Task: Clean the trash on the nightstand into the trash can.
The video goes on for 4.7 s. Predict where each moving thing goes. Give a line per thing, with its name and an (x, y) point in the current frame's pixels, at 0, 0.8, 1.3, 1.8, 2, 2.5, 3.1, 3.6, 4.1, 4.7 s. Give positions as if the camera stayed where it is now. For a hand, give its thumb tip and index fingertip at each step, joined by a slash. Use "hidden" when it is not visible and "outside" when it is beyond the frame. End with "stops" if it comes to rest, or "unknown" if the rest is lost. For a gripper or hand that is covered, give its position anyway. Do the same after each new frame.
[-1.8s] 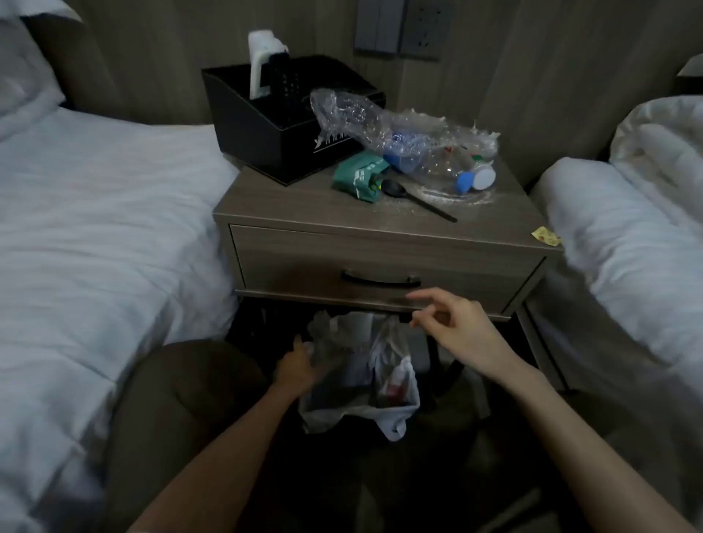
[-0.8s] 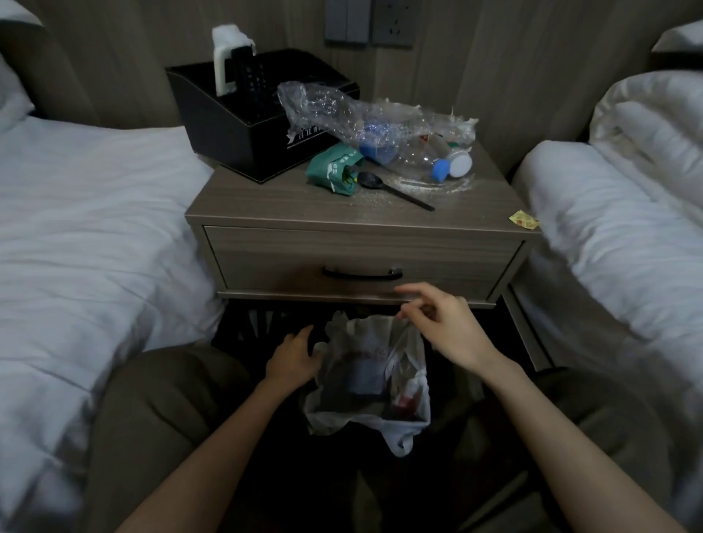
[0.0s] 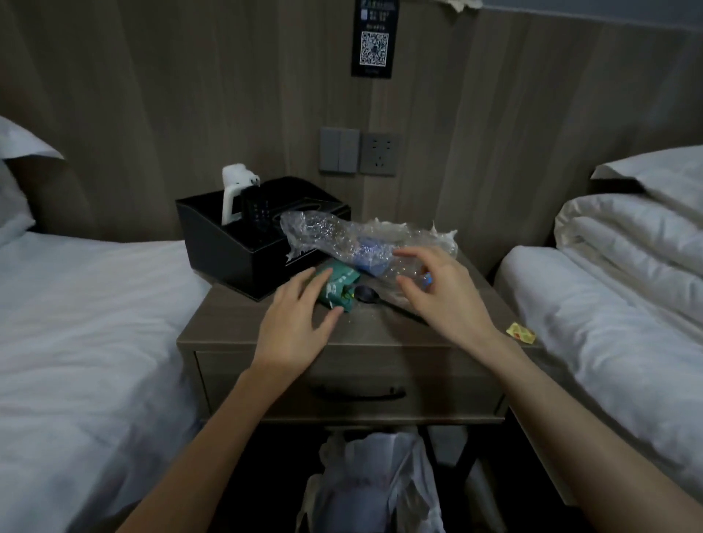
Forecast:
green snack wrapper: (339, 285) (329, 280) (293, 271) (309, 350) (319, 400) (360, 475) hidden hidden hidden hidden
clear crinkled plastic film: (354, 237) (345, 236) (395, 191) (414, 326) (402, 410) (382, 464) (361, 507) hidden hidden hidden
black plastic spoon: (387, 303) (387, 303) (387, 303) (387, 303) (387, 303) (387, 303) (387, 303) (387, 303) (387, 303) (455, 278)
left hand: (340, 306)/(328, 266) (334, 284)/(335, 265) (298, 277)/(296, 251) (312, 353)/(308, 329) (323, 399)/(322, 379) (367, 478)/(359, 455) (338, 461)/(322, 438) (327, 485)/(323, 457) (353, 435)/(353, 399) (385, 334)/(393, 316)
right hand: (399, 277)/(394, 249) (383, 236)/(374, 231) (432, 194)/(413, 175) (455, 347)/(429, 318) (454, 424)/(410, 384) (414, 485)/(384, 464) (387, 485)/(375, 481) (418, 380)/(405, 360) (414, 313)/(413, 306) (480, 290)/(477, 289)

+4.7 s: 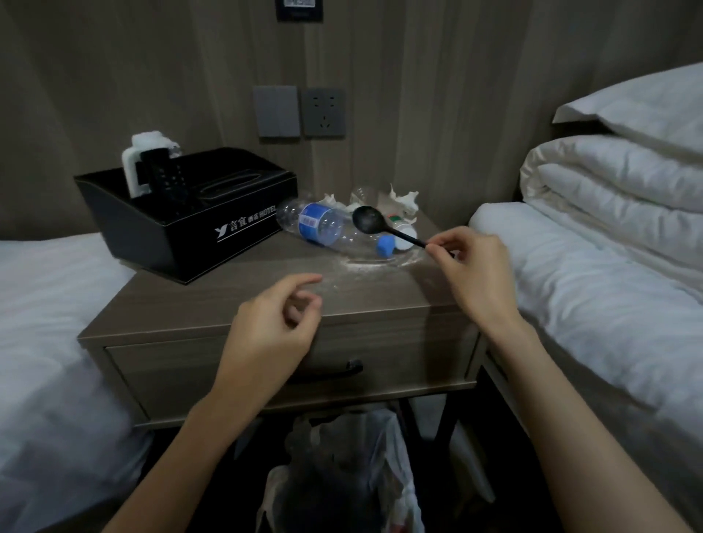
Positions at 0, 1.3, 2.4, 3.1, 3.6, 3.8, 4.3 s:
black plastic spoon: (398, 232) (429, 246) hidden hidden hidden hidden hidden
plastic bottle with blue cap and label: (334, 229) (334, 229) (334, 229) (334, 229) (330, 219) (325, 216) (217, 232)
left hand: (319, 302)/(327, 279) (384, 308)/(394, 298) (292, 387)/(301, 370) (312, 242)/(304, 195) (323, 245)/(310, 176) (326, 245)/(309, 164) (242, 235)/(200, 175)
right hand: (428, 243)/(426, 242) (468, 261)/(464, 258) (339, 414)/(330, 408) (374, 246)/(380, 215) (373, 222)/(375, 202) (375, 196)/(370, 178) (339, 218)/(336, 193)

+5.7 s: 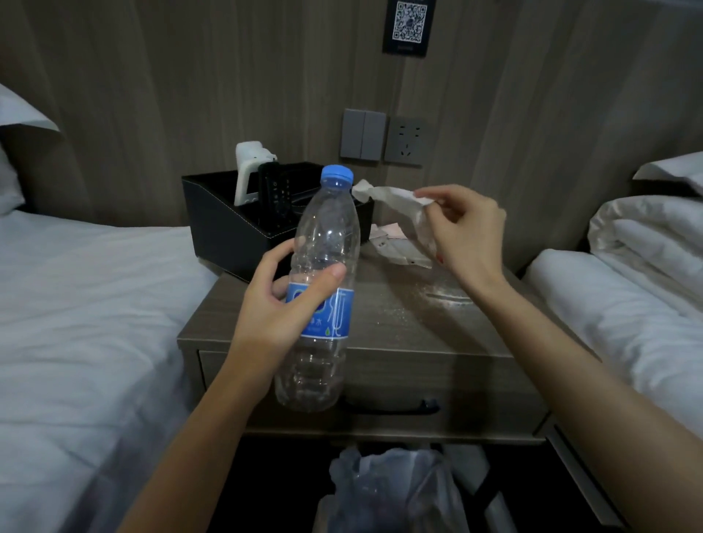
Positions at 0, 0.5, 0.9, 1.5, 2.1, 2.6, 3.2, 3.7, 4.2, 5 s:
plastic bottle with blue cap and label: (322, 291) (351, 427) (385, 504) outside stops
plastic bottle with white cap and red label: (468, 253) (468, 253) (468, 253) (468, 253) (468, 253) (468, 253) (457, 241) (461, 236) (529, 213) (533, 511)
white tissue: (402, 209) (430, 461) (444, 517) hidden hidden hidden hidden hidden hidden hidden
clear and pink snack packet: (398, 246) (398, 246) (398, 246) (398, 246) (398, 246) (398, 246) (398, 246) (408, 236) (464, 246) outside
left hand: (340, 269)/(310, 233) (400, 469)/(356, 377) outside/(379, 466) outside/(336, 491) outside/(335, 509) (404, 335)/(399, 292) (409, 265)/(402, 234) (392, 236)/(395, 240) (392, 208)/(405, 195) (356, 512)/(362, 514)
right hand: (434, 203)/(415, 190) (443, 429)/(427, 434) (443, 495)/(422, 496) (427, 500)/(402, 477) (460, 460)/(433, 432) (486, 328)/(469, 296) (458, 268)/(461, 234) (474, 264)/(470, 228) (550, 265)/(563, 206) outside/(581, 491)

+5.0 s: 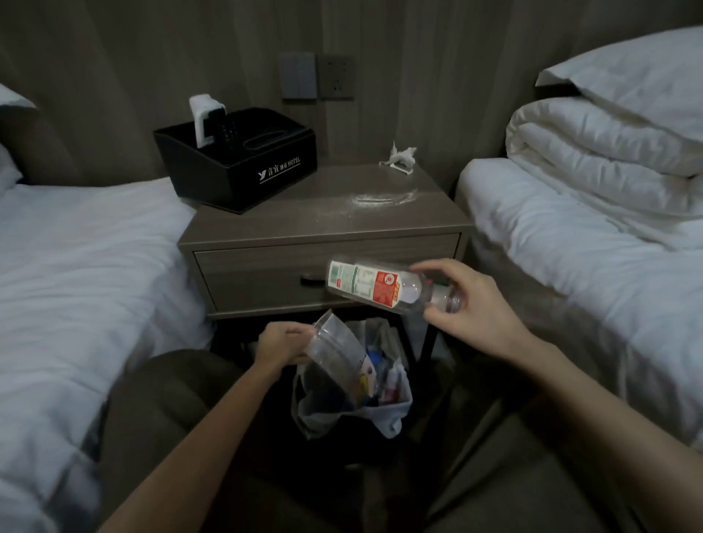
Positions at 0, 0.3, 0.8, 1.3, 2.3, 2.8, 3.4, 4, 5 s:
plastic bottle with white cap and red label: (390, 288) (388, 330) (347, 357) (328, 380) (327, 387) stops
clear and pink snack packet: (343, 357) (349, 374) (344, 386) hidden hidden hidden hidden hidden hidden
small crumpled white tissue: (401, 158) (401, 158) (401, 158) (401, 158) (401, 158) (401, 158) (396, 156) (337, 162) (341, 347)
left hand: (315, 336)/(318, 335) (305, 351)/(309, 355) (303, 359)/(308, 359) (303, 361)/(296, 360) (309, 280)/(308, 263) (324, 194)/(321, 185) (328, 197)/(318, 187) (319, 190)/(309, 162) (330, 336)/(331, 330)
right hand: (425, 308)/(410, 271) (413, 341)/(400, 310) (350, 354)/(347, 335) (334, 368)/(335, 339) (357, 281)/(346, 271) (407, 182)/(401, 170) (394, 165)/(396, 150) (352, 169)/(345, 166) (355, 338)/(347, 333)

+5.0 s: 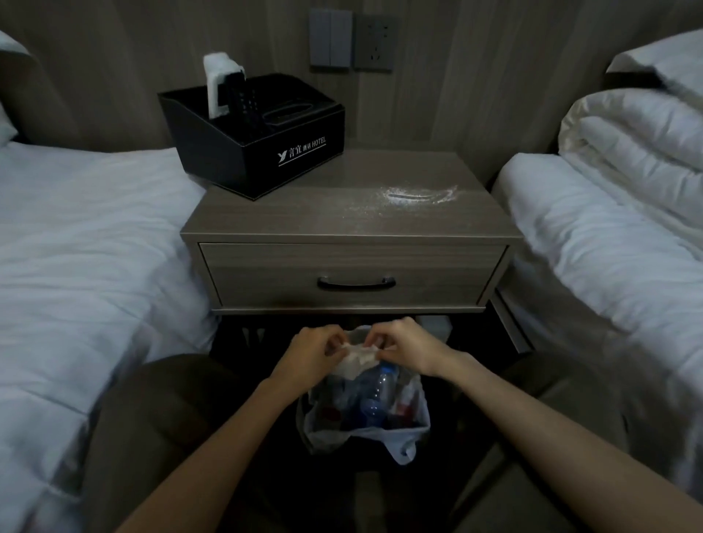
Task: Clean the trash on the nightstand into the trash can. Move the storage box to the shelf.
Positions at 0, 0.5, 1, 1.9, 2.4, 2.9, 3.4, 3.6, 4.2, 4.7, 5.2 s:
small crumpled white tissue: (356, 358) (355, 410) (355, 410) (355, 410) hidden hidden hidden hidden hidden hidden hidden
black hotel storage box: (254, 134) (254, 134) (254, 134) (254, 134) (257, 124) (272, 135) (290, 131) (292, 131) (286, 97) outside outside
left hand: (346, 349)/(348, 341) (328, 379)/(319, 344) (329, 378)/(318, 358) (230, 174)/(197, 113) (257, 156)/(202, 108) (246, 155)/(203, 105) (227, 146)/(202, 114) (237, 149)/(201, 113) (236, 121)/(181, 76) outside outside
right hand: (374, 354)/(366, 347) (390, 352)/(376, 338) (392, 329)/(376, 311) (331, 157)/(312, 125) (290, 146)/(285, 105) (283, 149)/(287, 117) (285, 157)/(279, 110) (282, 157)/(277, 109) (272, 124)/(264, 67) outside outside

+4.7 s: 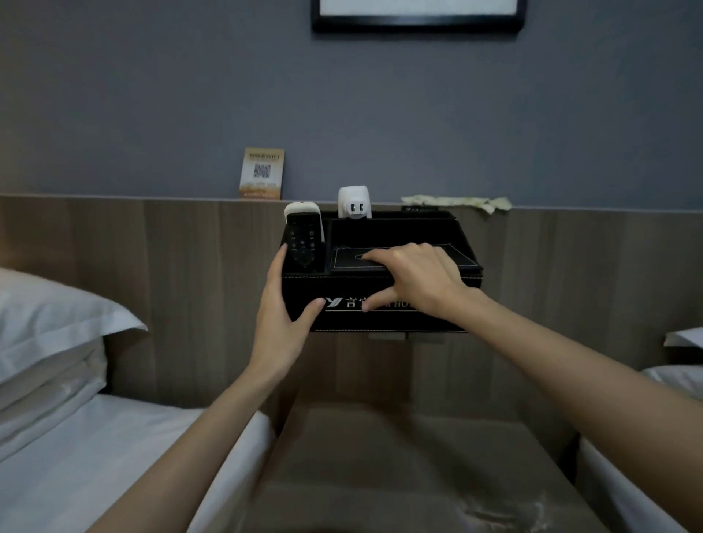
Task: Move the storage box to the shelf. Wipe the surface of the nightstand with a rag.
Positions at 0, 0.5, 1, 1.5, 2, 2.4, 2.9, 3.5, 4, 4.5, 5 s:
black hotel storage box: (380, 273) (387, 203) (366, 177) (358, 180) (359, 177) (360, 178) (360, 177) (357, 178) (357, 178) (366, 176) (366, 176)
cream polka-dot rag: (457, 202) (457, 202) (457, 202) (457, 202) (457, 202) (457, 202) (467, 202) (407, 258) (418, 263) (437, 315) (456, 484)
left hand: (326, 301)/(288, 246) (329, 246)/(334, 176) (305, 214)/(315, 148) (303, 214)/(312, 151) (309, 199)/(326, 141) (362, 198)/(353, 157) (371, 199)/(355, 157) (356, 200)/(348, 161) (355, 192)/(348, 158) (393, 203)/(390, 164) (449, 374)/(444, 365)
right hand: (357, 309)/(359, 247) (365, 219)/(367, 178) (347, 179)/(352, 143) (341, 183)/(345, 145) (368, 203)/(361, 161) (445, 196)/(447, 168) (473, 211)/(458, 203) (397, 203)/(392, 175) (403, 210)/(394, 176) (439, 235)/(423, 217) (465, 366)/(462, 307)

